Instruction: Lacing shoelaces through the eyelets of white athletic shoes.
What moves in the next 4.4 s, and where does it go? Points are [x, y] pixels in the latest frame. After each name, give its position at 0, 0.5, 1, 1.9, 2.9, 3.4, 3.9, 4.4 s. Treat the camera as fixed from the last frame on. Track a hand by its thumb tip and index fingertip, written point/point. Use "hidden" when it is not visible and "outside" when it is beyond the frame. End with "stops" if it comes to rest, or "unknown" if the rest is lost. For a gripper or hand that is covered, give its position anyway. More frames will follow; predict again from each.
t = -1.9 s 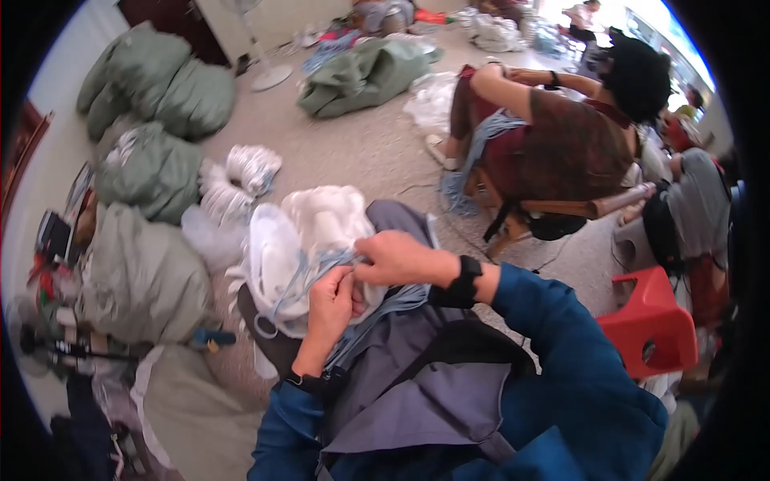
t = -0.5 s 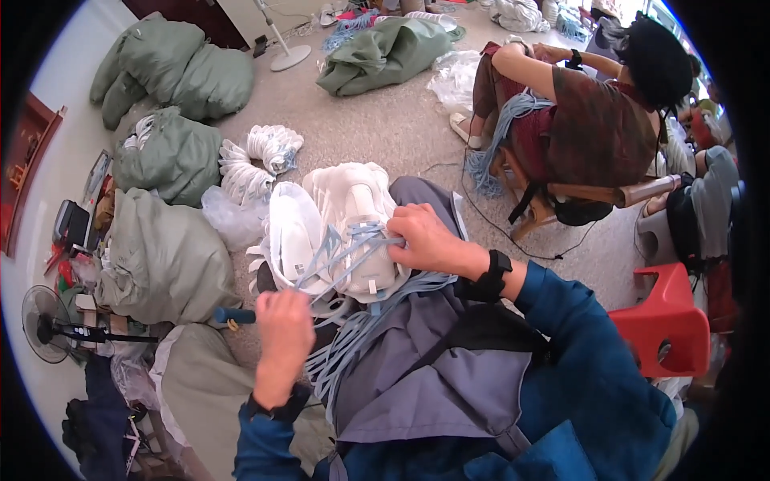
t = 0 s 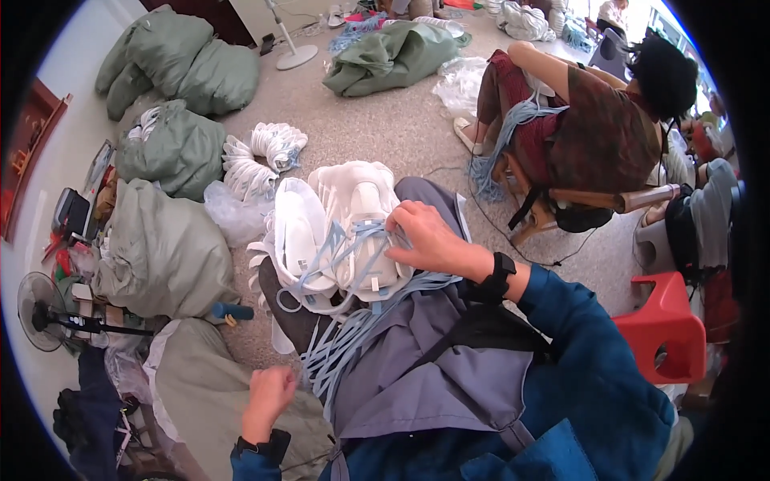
left hand: [295, 386]/[289, 380] [359, 255]/[345, 230] [345, 245]/[344, 233] [348, 243]/[344, 238] [355, 236]/[354, 230] [354, 245]/[350, 236] [342, 237]/[342, 230] [380, 250]/[374, 243]
right hand: [396, 251]/[394, 230] [382, 248]/[366, 235] [377, 247]/[365, 235] [548, 227]/[551, 227] [415, 248]/[427, 248] [491, 261]/[497, 264] [400, 250]/[399, 238] [403, 267]/[404, 267]

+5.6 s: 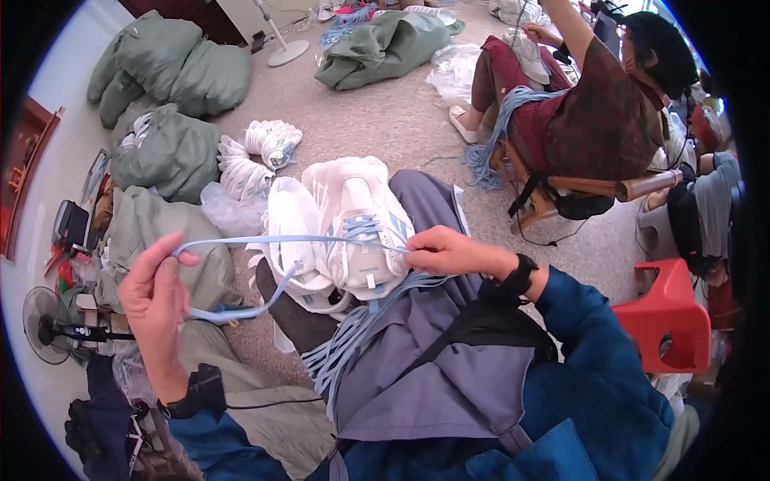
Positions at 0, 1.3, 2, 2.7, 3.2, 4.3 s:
left hand: [167, 259]/[172, 233] [206, 324]/[203, 325] [333, 238]/[331, 237] [343, 243]/[338, 239] [397, 263]/[379, 236] [372, 252]/[380, 239]
right hand: [410, 260]/[413, 265] [548, 186]/[549, 215] [653, 128]/[641, 118] [437, 237]/[429, 237] [404, 233]/[405, 234] [388, 251]/[403, 244]

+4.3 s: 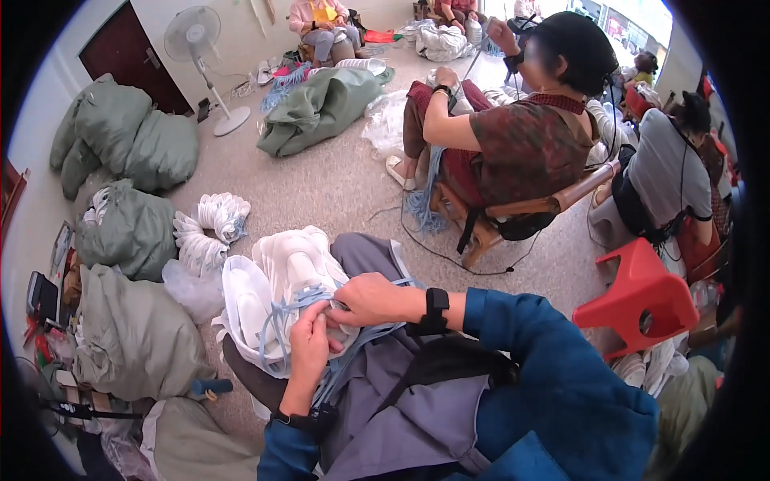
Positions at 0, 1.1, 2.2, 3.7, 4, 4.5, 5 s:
light blue shoelace: [313, 297] [307, 303] [315, 293] [303, 299] [293, 300] [293, 305] [315, 296]
left hand: [323, 315]/[328, 302] [281, 342]/[275, 331] [314, 308]/[312, 300] [301, 340]/[281, 324] [297, 322]/[290, 307] [288, 317]/[288, 310] [296, 319]/[291, 320]
right hand: [337, 312]/[351, 303] [334, 301]/[332, 294] [322, 308]/[327, 320] [330, 307]/[318, 298] [319, 315]/[308, 307] [306, 320]/[301, 306] [393, 272]/[391, 270]

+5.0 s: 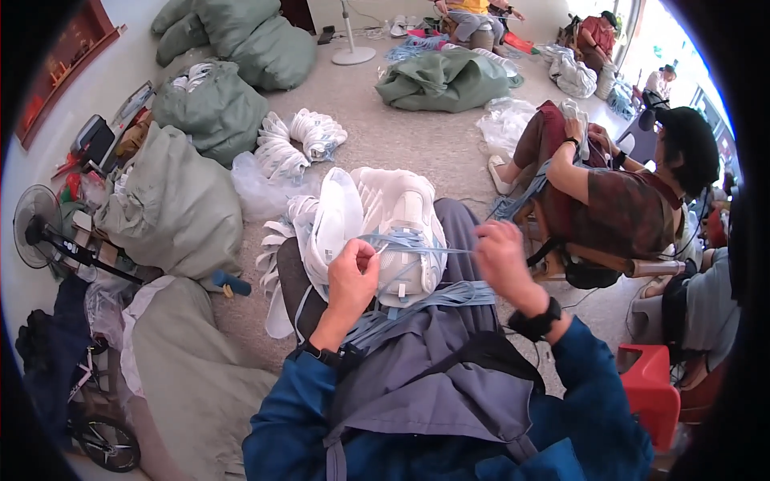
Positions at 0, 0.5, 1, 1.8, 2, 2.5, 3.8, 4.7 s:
light blue shoelace: [405, 242] [405, 241] [405, 241] [406, 242] [407, 244] [406, 246] [368, 249] [401, 245]
left hand: [377, 255]/[371, 253] [378, 242]/[368, 225] [374, 231]/[377, 223] [392, 249]/[386, 250] [391, 257]/[377, 250] [384, 275]/[378, 259] [399, 268]/[397, 252] [392, 265]/[400, 258]
right hand: [483, 254]/[484, 252] [506, 266]/[507, 259] [434, 267]/[435, 258] [448, 264]/[450, 259] [468, 273]/[469, 270] [481, 278]/[479, 275] [383, 246]/[382, 251] [429, 253]/[426, 253]

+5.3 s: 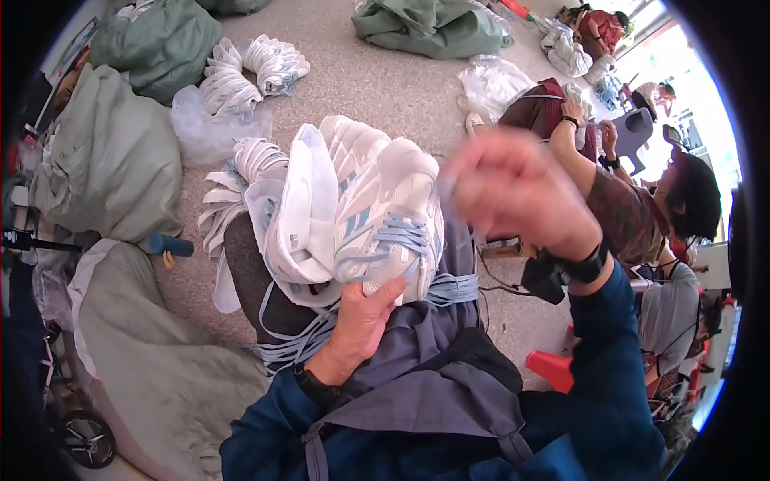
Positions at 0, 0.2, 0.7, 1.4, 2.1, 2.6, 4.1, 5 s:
white athletic shoe upper: [392, 224] [391, 219] [399, 225] [396, 224] [392, 223] [392, 222] [397, 227] [408, 228]
light blue shoelace: [399, 236] [386, 231] [403, 244] [386, 237] [367, 236] [365, 233] [403, 246] [408, 242]
left hand: [399, 278]/[393, 251] [402, 277]/[398, 250] [389, 262]/[386, 244] [391, 267]/[386, 241] [394, 269]/[388, 243] [391, 269]/[386, 241] [394, 281]/[393, 249] [371, 304]/[379, 292]
right hand: [449, 210]/[441, 221] [408, 242]/[410, 240] [461, 281]/[460, 282] [408, 247]/[408, 240] [405, 258]/[409, 250] [403, 253]/[408, 245] [438, 265]/[442, 276] [422, 268]/[419, 281]

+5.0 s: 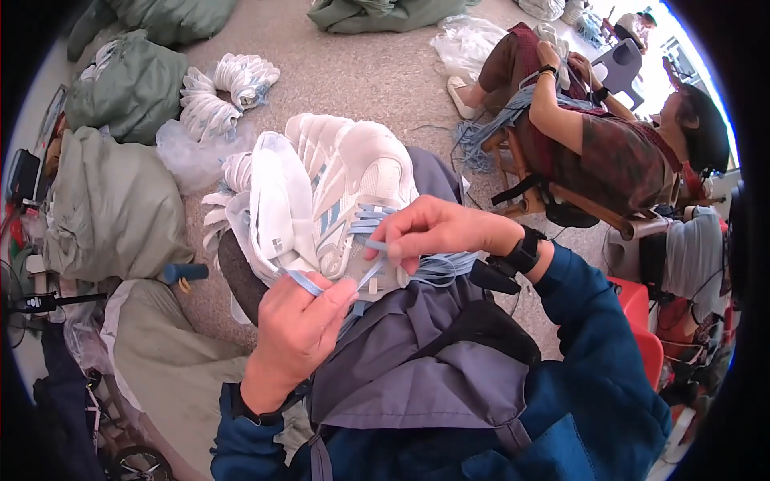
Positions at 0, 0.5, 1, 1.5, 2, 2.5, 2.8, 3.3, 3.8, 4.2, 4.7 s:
light blue shoelace: [372, 226] [378, 225] [384, 218] [381, 217] [378, 218] [376, 212] [376, 213] [379, 216] [379, 232] [390, 247] [378, 215]
left hand: [344, 296]/[347, 283] [325, 272]/[322, 260] [389, 247]/[388, 240] [392, 247]/[388, 239] [384, 245]/[384, 239] [384, 235]/[382, 231] [379, 231]/[379, 224] [373, 235]/[386, 228] [367, 263]/[366, 252] [348, 295]/[350, 280] [336, 281]/[346, 269]
right hand: [393, 250]/[395, 263] [423, 271]/[424, 263] [399, 275]/[421, 262] [413, 269]/[422, 265] [414, 264]/[423, 262] [413, 265]/[422, 263] [410, 264]/[420, 260] [393, 233]/[380, 227] [423, 254]/[422, 253] [595, 211]/[575, 223] [714, 212]/[706, 224]

